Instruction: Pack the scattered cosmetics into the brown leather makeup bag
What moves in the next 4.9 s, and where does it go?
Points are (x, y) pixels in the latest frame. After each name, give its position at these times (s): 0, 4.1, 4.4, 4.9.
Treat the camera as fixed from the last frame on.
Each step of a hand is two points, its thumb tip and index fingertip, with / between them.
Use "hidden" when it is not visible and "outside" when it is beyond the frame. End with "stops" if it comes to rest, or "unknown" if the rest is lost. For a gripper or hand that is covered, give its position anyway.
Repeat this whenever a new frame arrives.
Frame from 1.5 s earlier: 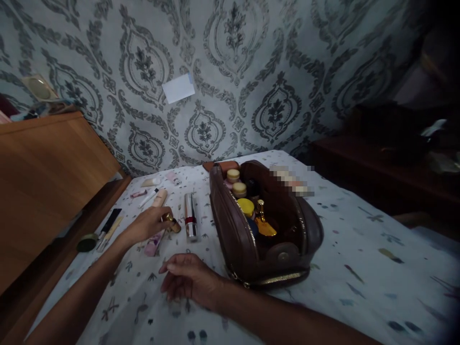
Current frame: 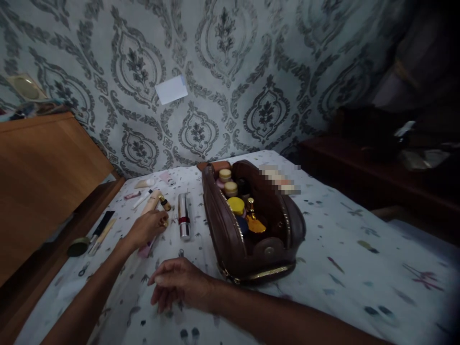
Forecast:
left hand: (162, 227)/(167, 221) (239, 171)/(235, 167) (238, 171)/(235, 169) (241, 173)/(234, 171)

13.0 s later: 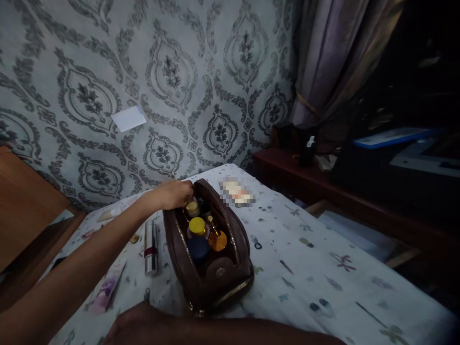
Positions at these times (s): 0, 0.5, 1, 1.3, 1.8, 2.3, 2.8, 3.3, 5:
left hand: (181, 202)/(189, 203) (181, 203)/(188, 204) (186, 192)/(190, 193) (161, 186)/(163, 188) (138, 252)/(140, 248) (125, 254)/(128, 250) (106, 261)/(106, 252) (97, 264)/(103, 258) (47, 285)/(49, 275)

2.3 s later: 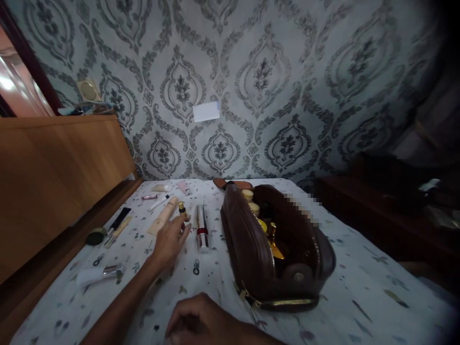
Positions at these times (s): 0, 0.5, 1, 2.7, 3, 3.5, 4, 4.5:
green jar with dark lid: (96, 236) (96, 236) (96, 236) hidden hidden (100, 231) (137, 238) (142, 236)
left hand: (188, 225)/(188, 223) (163, 224)/(163, 217) (160, 224)/(162, 221) (118, 224)/(119, 217) (125, 220)/(125, 219) (108, 234)/(110, 227) (133, 246)/(142, 233) (145, 239)/(150, 231)
right hand: (170, 344)/(168, 341) (158, 310)/(162, 312) (156, 309)/(161, 313) (164, 289)/(166, 305) (163, 290)/(165, 305) (159, 294)/(162, 306) (160, 297)/(162, 309) (159, 299)/(161, 311)

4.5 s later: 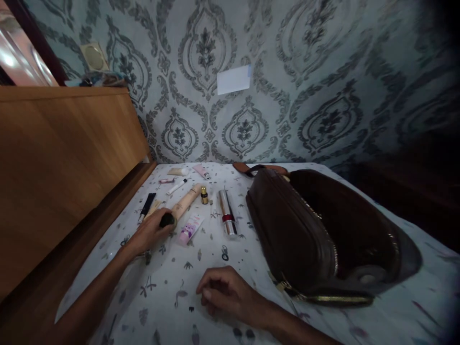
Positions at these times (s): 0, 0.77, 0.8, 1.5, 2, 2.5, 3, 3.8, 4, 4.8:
green jar with dark lid: (168, 221) (221, 250) (223, 250) (229, 243) (288, 232) (240, 240) (298, 219) outside outside outside
left hand: (172, 224)/(174, 216) (211, 253)/(211, 229) (214, 253)/(214, 230) (209, 246)/(213, 223) (255, 237)/(250, 209) (221, 244)/(228, 225) (252, 221)/(250, 198) (376, 223)/(382, 206) (369, 222)/(384, 207) (381, 191)/(358, 171)
right hand: (202, 291)/(199, 299) (224, 241)/(207, 249) (223, 239)/(208, 250) (224, 234)/(217, 238) (234, 229)/(221, 241) (229, 232)/(218, 242) (233, 233)/(223, 241) (225, 239)/(216, 243) stops

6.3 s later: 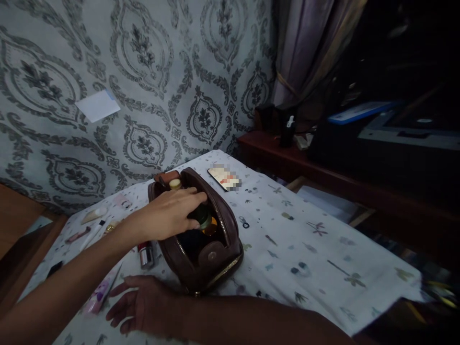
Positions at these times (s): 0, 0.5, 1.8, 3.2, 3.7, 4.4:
left hand: (197, 223)/(206, 204) (204, 226)/(205, 211) (201, 225)/(202, 216) (184, 219)/(184, 211) (178, 215)/(185, 211) (178, 215)/(185, 210)

